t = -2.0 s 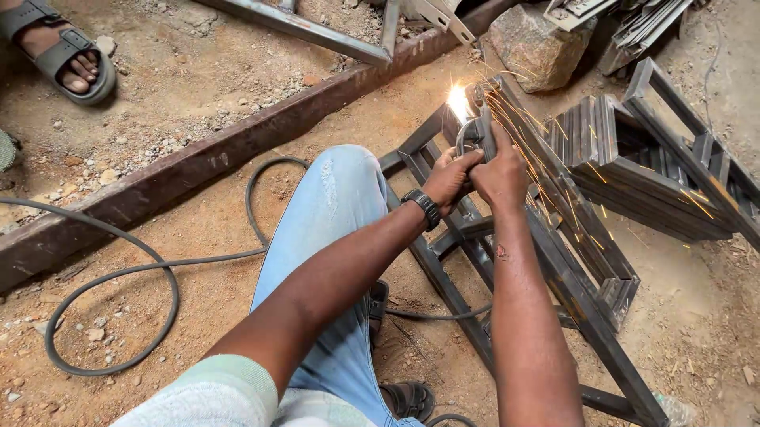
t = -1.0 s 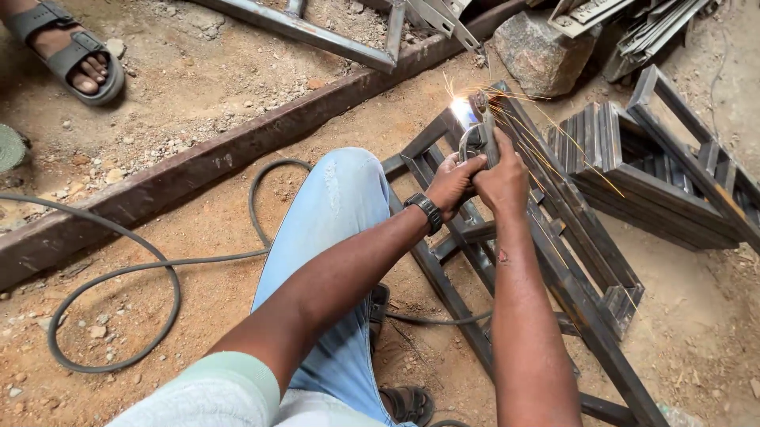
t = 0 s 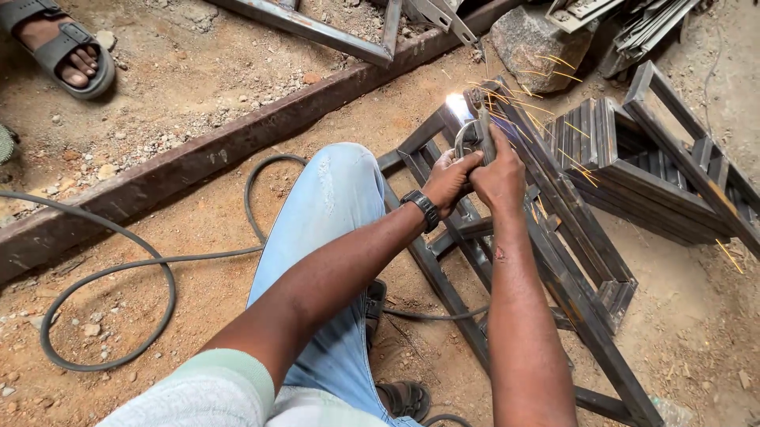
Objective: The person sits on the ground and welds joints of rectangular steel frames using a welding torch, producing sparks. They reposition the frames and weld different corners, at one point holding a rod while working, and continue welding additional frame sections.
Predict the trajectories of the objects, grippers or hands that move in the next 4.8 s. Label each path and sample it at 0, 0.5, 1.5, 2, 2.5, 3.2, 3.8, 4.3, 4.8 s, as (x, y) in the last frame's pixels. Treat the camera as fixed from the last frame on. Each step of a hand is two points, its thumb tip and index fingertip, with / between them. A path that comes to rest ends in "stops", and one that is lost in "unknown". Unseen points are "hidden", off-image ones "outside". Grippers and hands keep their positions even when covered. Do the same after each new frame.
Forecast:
welding electrode holder: (482, 130) (483, 128) (485, 131) (483, 133) (483, 130) (485, 135) (635, 349) (536, 425) (534, 409)
left hand: (479, 153)/(467, 151) (479, 154)/(469, 150) (482, 158)/(466, 153) (480, 156)/(463, 154) (481, 157)/(450, 156) (482, 158)/(475, 155) (500, 180)/(495, 174) (497, 201)/(514, 181) (470, 195)/(491, 176)
right hand: (481, 163)/(497, 124) (480, 162)/(498, 123) (483, 164)/(499, 125) (481, 164)/(495, 127) (482, 163)/(497, 124) (484, 164)/(499, 128) (605, 375)/(640, 338) outside/(547, 424) (523, 424)/(545, 416)

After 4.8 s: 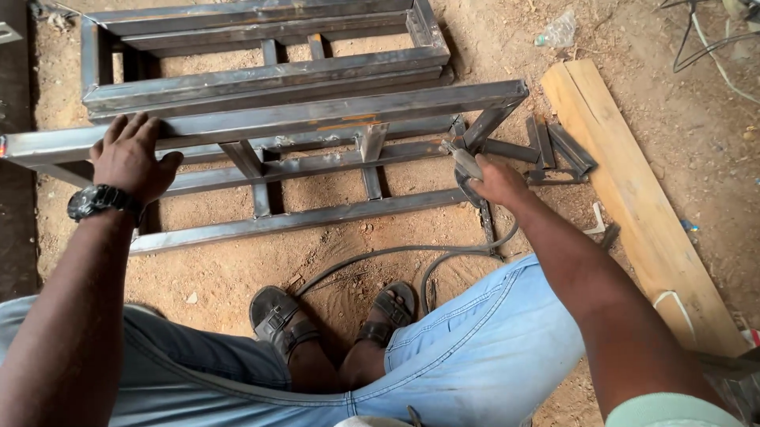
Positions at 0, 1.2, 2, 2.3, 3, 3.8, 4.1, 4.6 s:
welding electrode holder: (468, 165) (475, 162) (475, 148) (474, 148) (467, 156) (479, 144) (481, 146) (486, 149)
right hand: (472, 185)/(480, 155) (466, 177)/(483, 156) (470, 163)/(476, 168) (470, 162)/(475, 166) (466, 176)/(475, 164) (474, 158)/(476, 160) (477, 161)/(482, 161) (481, 161)/(484, 163)

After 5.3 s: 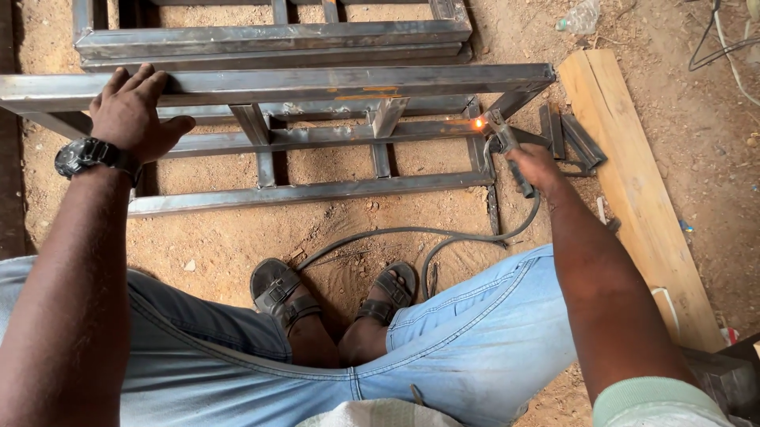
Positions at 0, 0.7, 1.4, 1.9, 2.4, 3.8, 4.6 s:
welding electrode holder: (508, 142) (502, 147) (493, 151) (505, 135) (502, 140) (494, 127) (506, 141)
right hand: (510, 154)/(507, 157) (503, 159)/(506, 156) (499, 163)/(517, 155) (505, 144)/(505, 149) (502, 152)/(505, 152) (499, 145)/(504, 131) (511, 156)/(515, 134)

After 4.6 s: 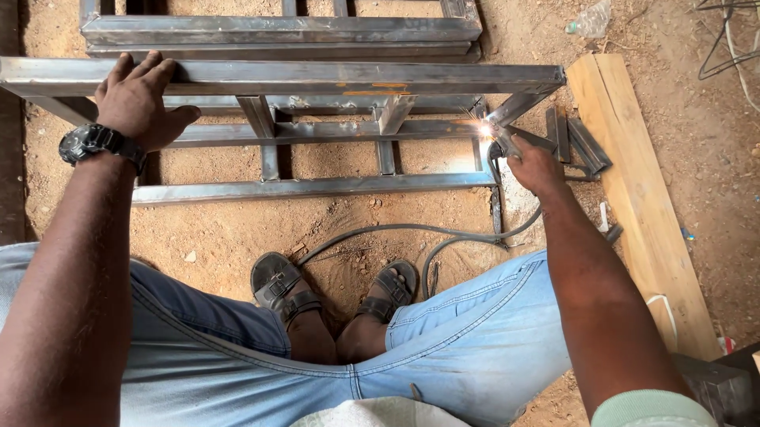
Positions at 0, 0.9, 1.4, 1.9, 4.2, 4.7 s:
welding electrode holder: (508, 145) (509, 140) (508, 131) (499, 143) (534, 332) (579, 381)
right hand: (513, 159)/(518, 137) (509, 147)/(513, 136) (508, 143)/(511, 127) (503, 158)/(513, 136) (502, 316)/(497, 330) outside

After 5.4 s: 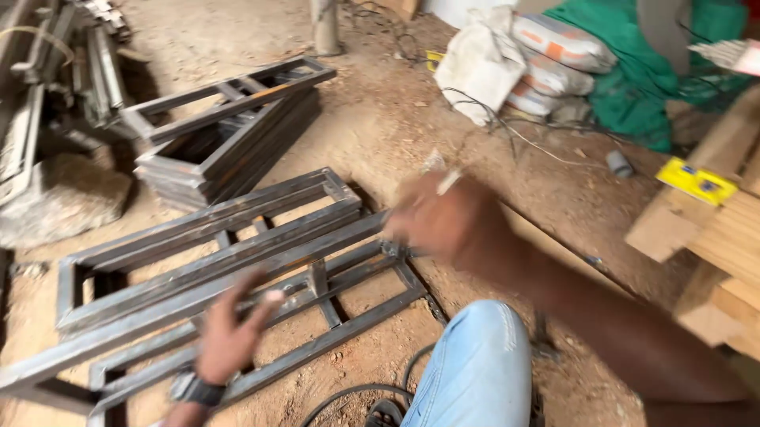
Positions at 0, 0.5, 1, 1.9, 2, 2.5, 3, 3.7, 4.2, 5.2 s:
welding electrode holder: (540, 332) hidden hidden (541, 240) (486, 217) (366, 289) (373, 290) (368, 289) (389, 260) (464, 360)
thin welding rod: hidden (217, 238) (218, 238) (180, 263) (203, 272) (227, 297) (241, 296) (231, 278) (257, 251) (427, 302)
left hand: (274, 301)/(266, 270) (213, 292)/(226, 276) (210, 262)/(204, 254) (192, 257)/(179, 257) (223, 262)/(214, 264) (252, 286)/(245, 289) (266, 290)/(258, 293) (204, 290)/(177, 287) (206, 286)/(148, 259) (179, 354)/(128, 333)
right hand: (401, 223)/(398, 230) (501, 259)/(516, 235) (576, 328)/(581, 336) (553, 232)/(539, 228) (493, 226)/(481, 218) (363, 307)/(364, 299) (372, 306)/(373, 302) (377, 308)/(361, 280) (400, 281)/(383, 241) (438, 401)/(473, 343)

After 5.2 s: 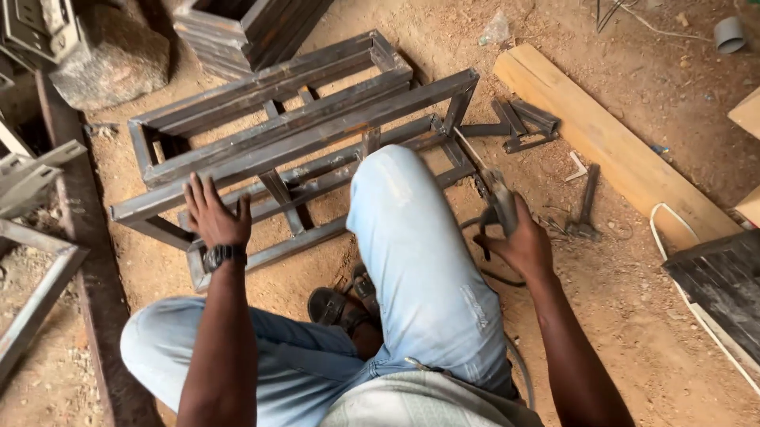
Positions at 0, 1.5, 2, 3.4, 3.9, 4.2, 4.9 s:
welding electrode holder: (503, 206) (481, 192) (475, 185) (480, 194) stops
thin welding rod: (473, 152) (459, 149) (455, 153) (454, 156) (451, 154) (455, 154) (457, 158)
left hand: (248, 196)/(204, 175) (242, 217)/(196, 196) stops
right hand: (476, 239)/(515, 189) (463, 221)/(497, 178) (480, 212)/(482, 180) (480, 211)/(483, 183) stops

